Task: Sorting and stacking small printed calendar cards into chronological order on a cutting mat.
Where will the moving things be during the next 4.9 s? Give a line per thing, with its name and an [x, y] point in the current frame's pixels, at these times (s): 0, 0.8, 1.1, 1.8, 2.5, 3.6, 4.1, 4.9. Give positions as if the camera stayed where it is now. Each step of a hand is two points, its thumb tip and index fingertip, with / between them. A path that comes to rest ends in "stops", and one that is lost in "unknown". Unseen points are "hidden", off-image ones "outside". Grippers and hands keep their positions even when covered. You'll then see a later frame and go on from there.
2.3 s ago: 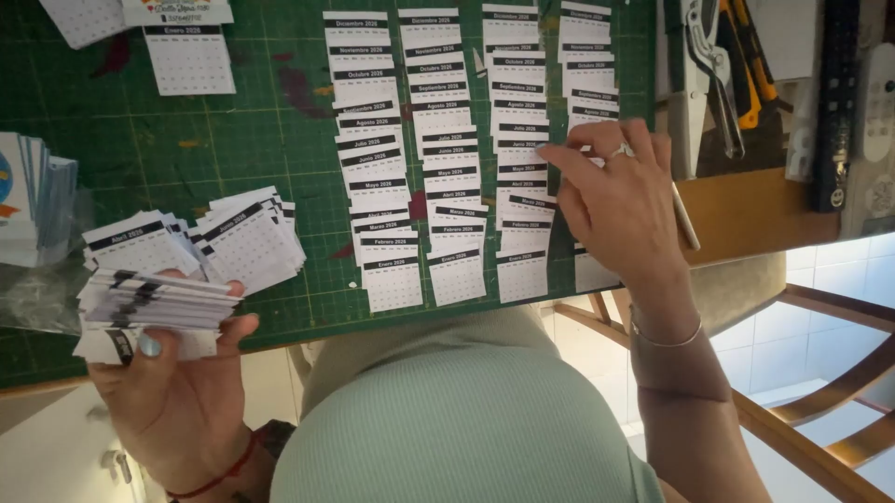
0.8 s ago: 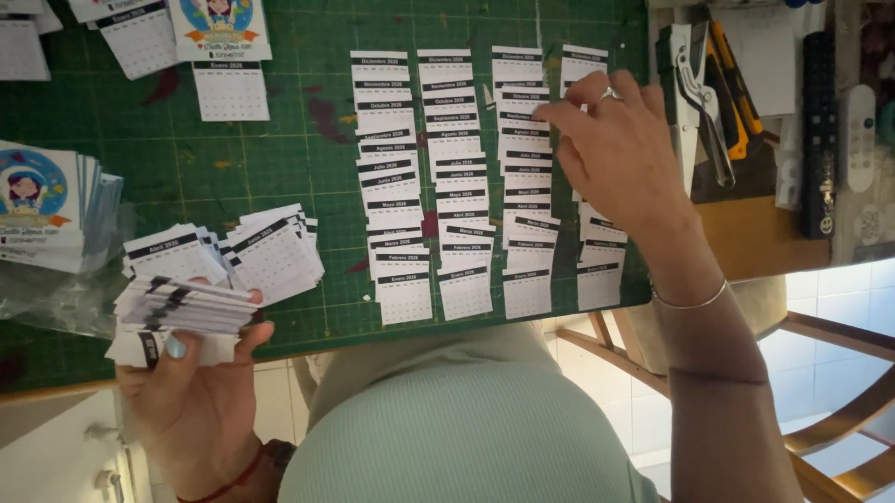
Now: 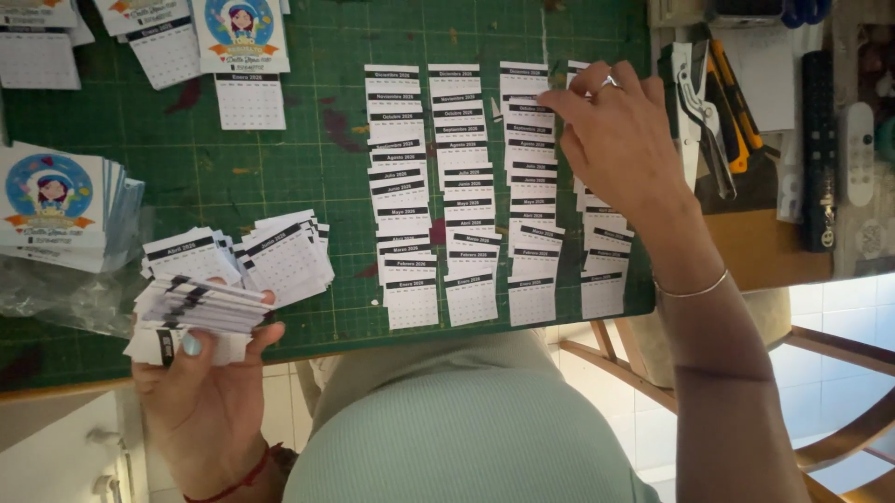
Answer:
thick stack of small calendar cards: [200, 313] [183, 321] stops
left hand: [204, 340]/[178, 278] [192, 350]/[156, 294] [194, 354]/[156, 299] [190, 353]/[160, 290] [188, 351]/[160, 294] [182, 355]/[164, 292] [184, 353]/[153, 296] [184, 353]/[154, 296]
right hand: [573, 120]/[546, 98] [519, 271]/[485, 259] [520, 285]/[488, 297] [513, 252]/[489, 247] [518, 225]/[485, 213] [517, 179]/[483, 162] [523, 168]/[483, 148] [517, 141]/[476, 120]

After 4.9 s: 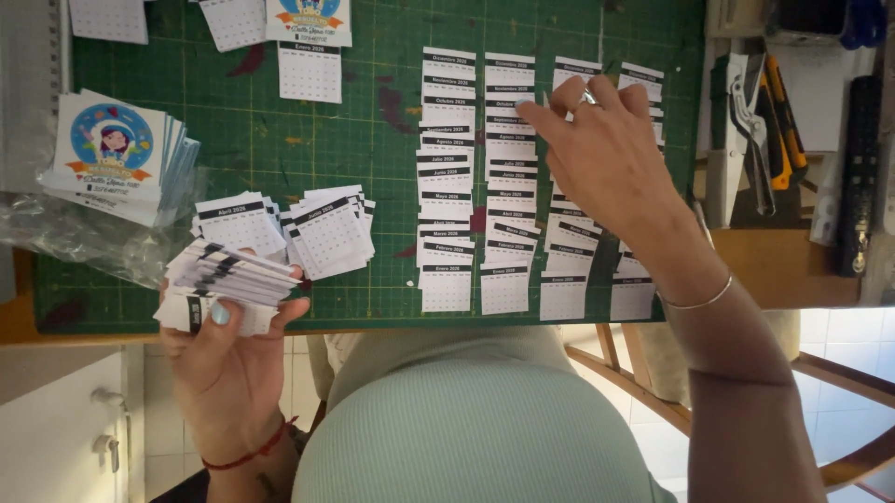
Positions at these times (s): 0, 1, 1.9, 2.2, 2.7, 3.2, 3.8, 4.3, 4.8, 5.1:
left hand: [232, 308]/[205, 252] [231, 317]/[197, 265] [232, 318]/[203, 261] [232, 317]/[202, 257] [229, 320]/[199, 263] [231, 319]/[200, 270] [229, 319]/[201, 267] stops
right hand: [565, 134]/[528, 109] [505, 255]/[469, 251] [500, 259]/[469, 259] [500, 247]/[469, 243] [497, 234]/[472, 233] [504, 215]/[473, 208] [514, 187]/[476, 176] [508, 176]/[479, 163] [514, 168]/[477, 158] [516, 163]/[484, 152]

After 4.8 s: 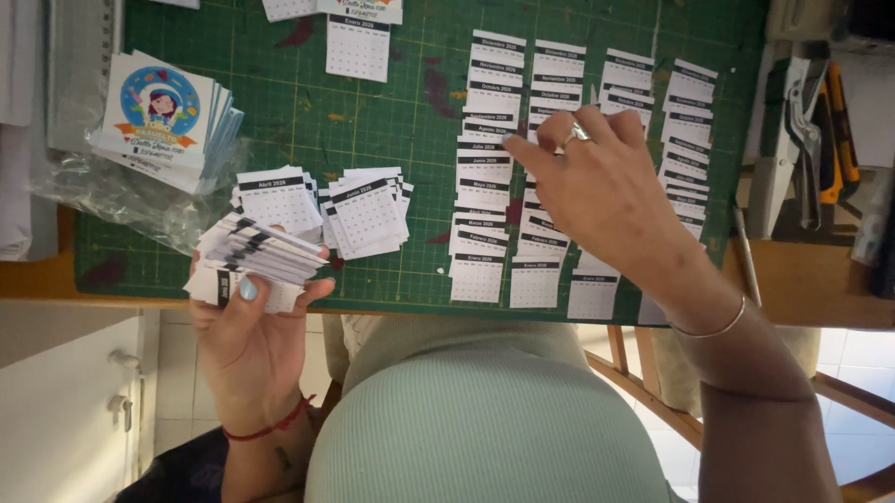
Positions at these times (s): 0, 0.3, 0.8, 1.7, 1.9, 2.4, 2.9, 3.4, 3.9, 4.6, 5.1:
thick stack of small calendar cards: [260, 258] [259, 258] [258, 258] [346, 298] [365, 299] [377, 293] [383, 270] [378, 254] [353, 212] [342, 216] [342, 216]
slim craft knife: [747, 257] [747, 257] [747, 257] [747, 257] [747, 257] [747, 257] [747, 257] [747, 257] [747, 257] [736, 238] [728, 225]
left hand: [257, 284]/[233, 226] [259, 284]/[233, 226] [258, 283]/[232, 224] [359, 304]/[353, 274] [377, 304]/[357, 280] [391, 308]/[362, 256] [379, 297]/[366, 249] [362, 281]/[339, 239] [331, 266]/[328, 237] [407, 296]/[416, 279] [455, 298]/[465, 281]
right hand: [551, 157]/[513, 143] [554, 151]/[521, 138] [553, 138]/[524, 119] [405, 322]/[380, 259] [402, 311]/[395, 271] [402, 291]/[401, 274] [406, 281]/[380, 244] [400, 255]/[383, 231] [361, 208]/[354, 181] [668, 159]/[650, 140] [735, 253]/[736, 244]

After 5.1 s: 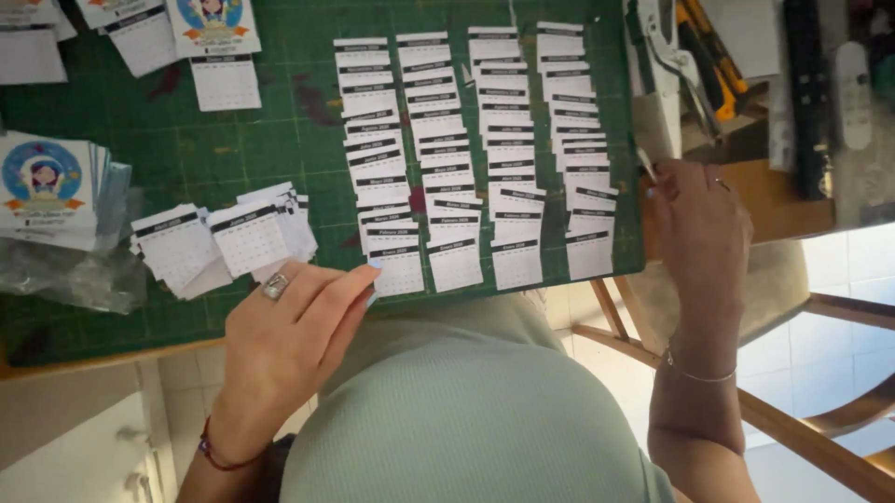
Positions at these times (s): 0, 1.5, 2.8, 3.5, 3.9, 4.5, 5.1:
slim craft knife: [646, 165] hidden hidden [384, 53] [384, 78] [396, 117] [401, 137]
set of twelve monthly calendar cards: [378, 165] [378, 165] hidden [388, 177] [388, 189] [389, 209] [393, 216]
left hand: [369, 290]/[372, 272] [391, 284]/[392, 255] [308, 101]/[304, 34] [330, 84]/[343, 91] [337, 107]/[345, 119] [334, 147]/[347, 157] [353, 159]/[361, 157]

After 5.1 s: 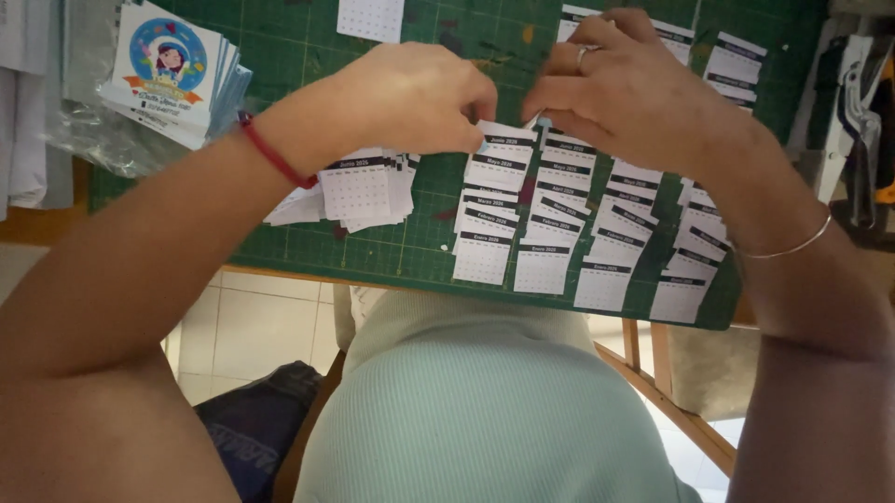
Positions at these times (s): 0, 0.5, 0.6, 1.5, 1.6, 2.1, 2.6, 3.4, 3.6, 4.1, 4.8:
slim craft knife: [533, 122] [527, 141] [524, 147] [522, 178] [520, 180] [519, 191] [642, 159] [535, 105] [573, 106] [528, 117] [550, 117]
set of twelve monthly calendar cards: [492, 200] [494, 210] [496, 214] [497, 226] [496, 226] [491, 235] [524, 118] [504, 95] [505, 90] [494, 91] [497, 97]
left hand: [476, 132]/[478, 128] [492, 204]/[487, 107] [482, 237]/[507, 107] [482, 228]/[529, 111] [479, 222]/[534, 109] [476, 217]/[536, 122] [473, 108]/[525, 99] [472, 88]/[474, 82] [469, 87]/[469, 76] [459, 93]/[466, 80] [459, 107]/[479, 80]
right hand: [549, 113]/[531, 116] [543, 130]/[529, 135] [542, 131]/[528, 137] [538, 163]/[512, 167] [539, 159]/[509, 168] [546, 181]/[528, 180] [689, 182]/[674, 169] [568, 171]/[556, 124] [585, 171]/[582, 112] [544, 183]/[538, 123] [569, 190]/[556, 127]

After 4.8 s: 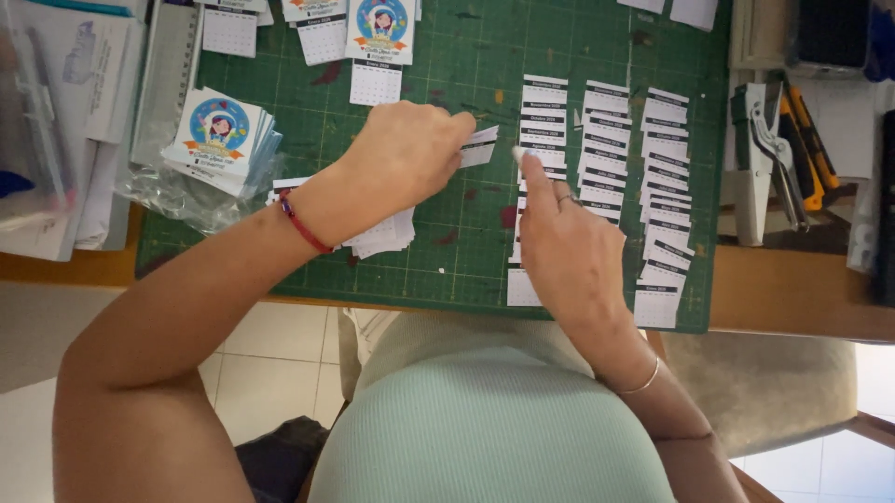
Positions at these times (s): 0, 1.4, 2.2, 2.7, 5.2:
slim craft knife: [519, 154] [549, 174] [651, 218] [665, 203] [573, 85]
set of twelve monthly calendar cards: [477, 145] [476, 155] [498, 12] hidden hidden
set of twelve monthly calendar cards: [544, 156] [544, 156] [544, 156] [544, 156] [544, 193]
left hand: [446, 155]/[461, 134] [437, 142]/[448, 144] outside unknown
right hand: [541, 211]/[525, 162] [583, 232]/[559, 178] [671, 258]/[658, 212] [687, 232]/[683, 199] [585, 72]/[566, 79]

